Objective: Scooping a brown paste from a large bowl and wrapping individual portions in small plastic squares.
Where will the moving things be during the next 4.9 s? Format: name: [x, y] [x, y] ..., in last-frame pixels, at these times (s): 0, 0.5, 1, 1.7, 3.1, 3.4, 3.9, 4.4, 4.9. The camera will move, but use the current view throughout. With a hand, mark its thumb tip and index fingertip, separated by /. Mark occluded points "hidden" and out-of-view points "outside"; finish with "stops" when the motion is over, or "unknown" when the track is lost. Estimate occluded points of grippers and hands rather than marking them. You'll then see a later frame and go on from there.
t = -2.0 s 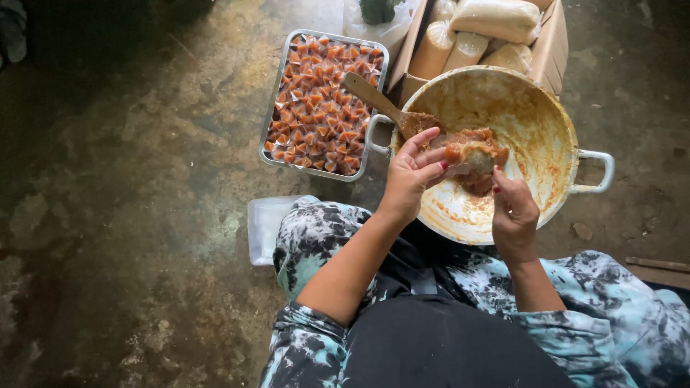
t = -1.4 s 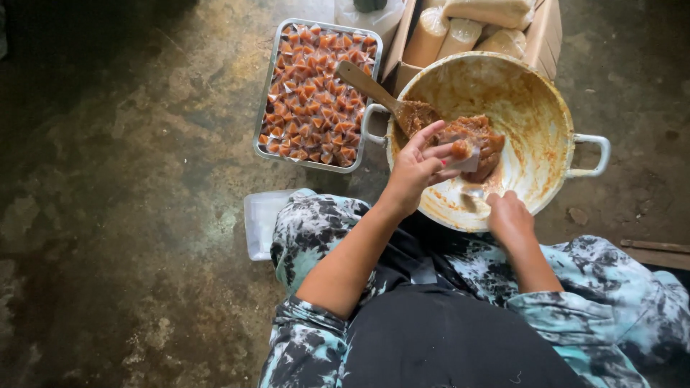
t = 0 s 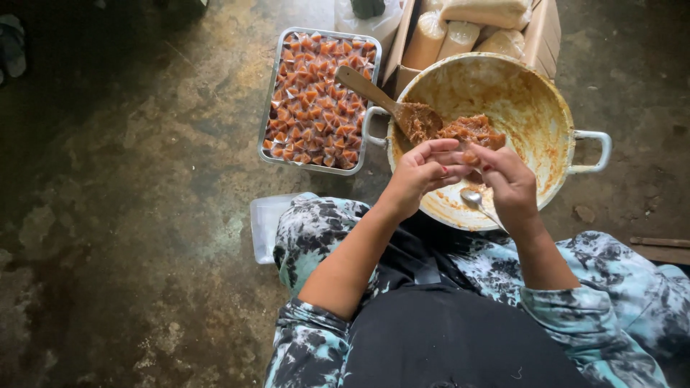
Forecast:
small plastic wrapper with paste: [469, 160] [462, 159] [474, 176] [470, 168] [461, 162] [459, 172] [454, 164] [456, 155] [474, 158]
left hand: [449, 169]/[458, 145] [468, 166]/[467, 145] [460, 175]/[471, 170] [464, 174]/[467, 154] [449, 156]/[452, 138] [452, 161]/[456, 159] [445, 154]/[449, 150] [445, 149]/[447, 139] [466, 160]/[463, 147]
right hand: [485, 167]/[471, 143] [477, 176]/[489, 160] [485, 163]/[486, 156] [480, 174]/[471, 146] [476, 156]/[474, 156] [473, 161]/[470, 167] [475, 156]/[468, 140] [460, 160]/[460, 142] [487, 162]/[485, 151]

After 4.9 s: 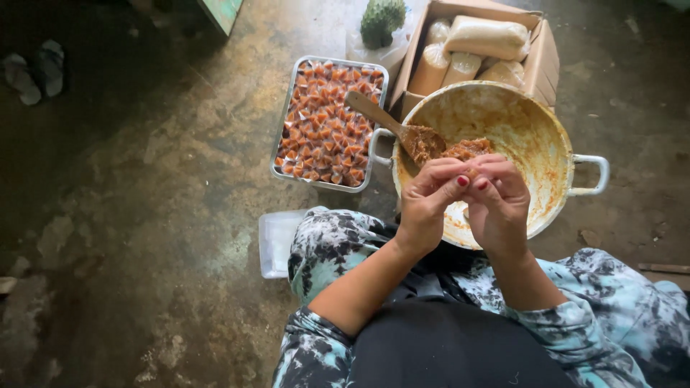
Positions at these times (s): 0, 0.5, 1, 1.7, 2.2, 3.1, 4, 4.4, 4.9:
small plastic wrapper with paste: [472, 175] [542, 185] [560, 177] [549, 179] [550, 182] [532, 176] [522, 168] [535, 178] [529, 181]
left hand: [463, 176]/[461, 165] [542, 200]/[542, 181] [553, 189]/[554, 178] [549, 192]/[545, 172] [549, 195]/[546, 178] [515, 169]/[519, 159] [505, 170]/[502, 149] [530, 185]/[529, 170] [523, 193]/[523, 183]
right hand: [484, 179]/[483, 169] [549, 200]/[546, 189] [566, 195]/[564, 187] [554, 189]/[551, 181] [556, 191]/[553, 185] [562, 177]/[551, 157] [545, 173]/[538, 163] [546, 180]/[540, 177] [538, 191]/[537, 191]

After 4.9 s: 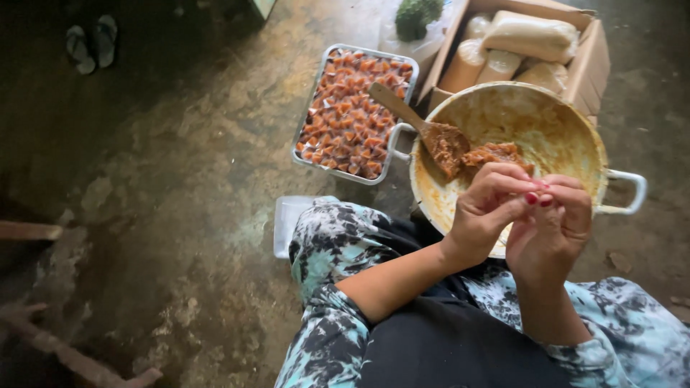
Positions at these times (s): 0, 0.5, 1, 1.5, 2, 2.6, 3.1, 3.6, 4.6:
metal spoon: [502, 233] [502, 233] [502, 233] [498, 227] [508, 218] [509, 214] [495, 199] [496, 200] [490, 201]
small plastic wrapper with paste: [538, 189] [372, 142] hidden hidden hidden hidden hidden hidden hidden
small plastic wrapper with paste: hidden hidden hidden hidden hidden hidden [431, 253] [444, 252] [445, 249]
left hand: [529, 200]/[531, 190] [369, 144]/[370, 134] [377, 122]/[374, 115] [436, 304]/[436, 302] [441, 296]/[442, 288] [436, 282]/[437, 284] [428, 249]/[438, 241] [449, 240]/[446, 247] [449, 240]/[447, 246]
right hand: [547, 201]/[547, 200] [550, 187]/[559, 175] [512, 228]/[512, 231] [500, 234]/[510, 234] [512, 230]/[519, 231] [513, 226]/[518, 227] [502, 216]/[499, 203] [504, 215]/[502, 202] [502, 215]/[496, 203]

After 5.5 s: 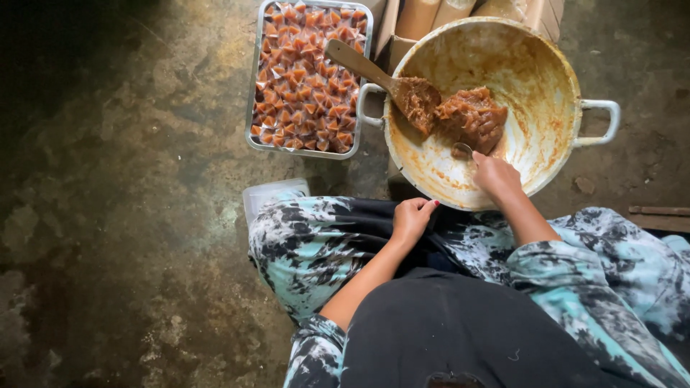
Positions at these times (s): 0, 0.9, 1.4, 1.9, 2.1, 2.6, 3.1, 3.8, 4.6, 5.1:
metal spoon: [469, 153] [467, 153] [471, 161] [468, 169] [474, 164] [461, 166] [453, 172] [461, 176] [524, 155] [529, 168]
small plastic wrapper with paste: [430, 212] hidden hidden hidden hidden hidden hidden hidden [460, 163] [507, 153]
left hand: [433, 202]/[432, 208] [434, 203]/[432, 210] [434, 203]/[432, 209] [436, 203]/[434, 210] [435, 202]/[433, 210] [435, 203]/[432, 210] [433, 203]/[432, 210] [436, 203]/[433, 210] [449, 183]/[458, 155] [504, 179]/[493, 134]
right hand: [478, 166]/[474, 155] [481, 171]/[470, 162] [485, 167]/[474, 167] [490, 177]/[478, 177] [484, 163]/[485, 165] [475, 183]/[466, 175] [466, 183]/[456, 170] [473, 184]/[467, 178] [531, 192]/[528, 161] [532, 198]/[540, 171]

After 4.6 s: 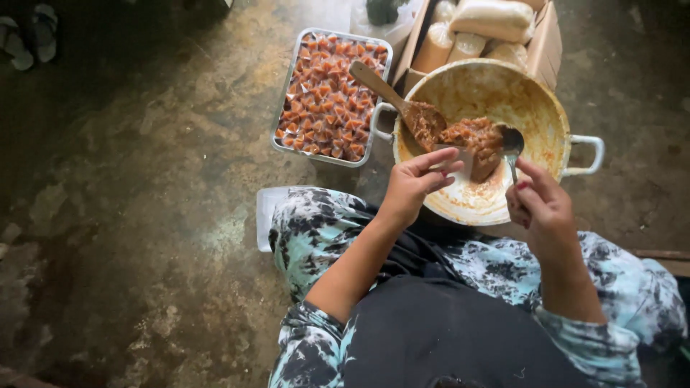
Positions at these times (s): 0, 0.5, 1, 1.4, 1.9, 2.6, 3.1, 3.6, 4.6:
metal spoon: [512, 157] [515, 170] [510, 171] [510, 175] [524, 170] [535, 164] [522, 159] [503, 183] [514, 178]
small plastic wrapper with paste: [457, 161] [496, 149] [486, 151] [482, 150] [483, 151] [493, 166] [487, 166] [473, 168] [469, 160]
left hand: [447, 177]/[456, 154] [492, 170]/[485, 134] [489, 169]/[477, 131] [483, 166]/[469, 129] [475, 166]/[466, 129] [478, 183]/[485, 139] [469, 182]/[476, 139] [463, 164]/[463, 142] [453, 158]/[451, 141]
right hand: [517, 190]/[516, 162] [518, 197]/[526, 173] [512, 195]/[516, 174] [513, 194]/[515, 174] [547, 182]/[539, 173] [546, 179]/[551, 166] [529, 191]/[530, 158] [515, 211]/[511, 183] [525, 209]/[525, 183]

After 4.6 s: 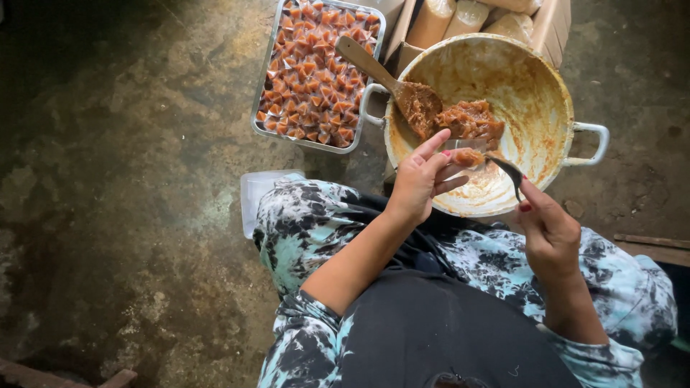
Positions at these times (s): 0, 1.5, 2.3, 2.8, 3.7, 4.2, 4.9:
metal spoon: [513, 175] [480, 212] [480, 212] [480, 212] [480, 212] [480, 212] hidden
small plastic wrapper with paste: [466, 155] [460, 157] [483, 170] [496, 188] [514, 210] [523, 233] [542, 258]
left hand: [449, 154]/[447, 133] [443, 160]/[442, 125] [465, 172]/[468, 155] [481, 183]/[489, 179] [477, 211]/[503, 182] [525, 251]/[533, 217] [532, 264]/[543, 231]
right hand: [523, 211]/[526, 184] [488, 161]/[481, 148] [501, 178]/[501, 172] [517, 203]/[502, 181] [541, 226]/[523, 201] [546, 266]/[562, 254] [551, 266]/[567, 211]

